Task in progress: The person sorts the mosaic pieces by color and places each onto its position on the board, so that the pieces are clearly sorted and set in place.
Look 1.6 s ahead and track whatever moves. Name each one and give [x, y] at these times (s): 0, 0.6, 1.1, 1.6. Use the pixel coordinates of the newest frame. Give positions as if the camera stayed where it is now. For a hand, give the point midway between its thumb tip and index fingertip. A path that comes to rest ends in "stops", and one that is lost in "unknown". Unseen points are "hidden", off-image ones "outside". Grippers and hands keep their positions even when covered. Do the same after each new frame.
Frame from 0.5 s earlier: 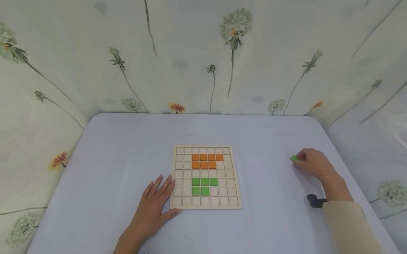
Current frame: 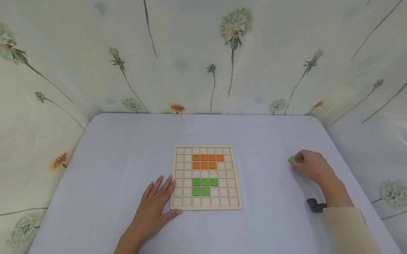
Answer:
green square mosaic tile: [292, 160] [276, 162] [256, 168] hidden
right hand: [299, 160] [284, 164] [265, 169] unknown

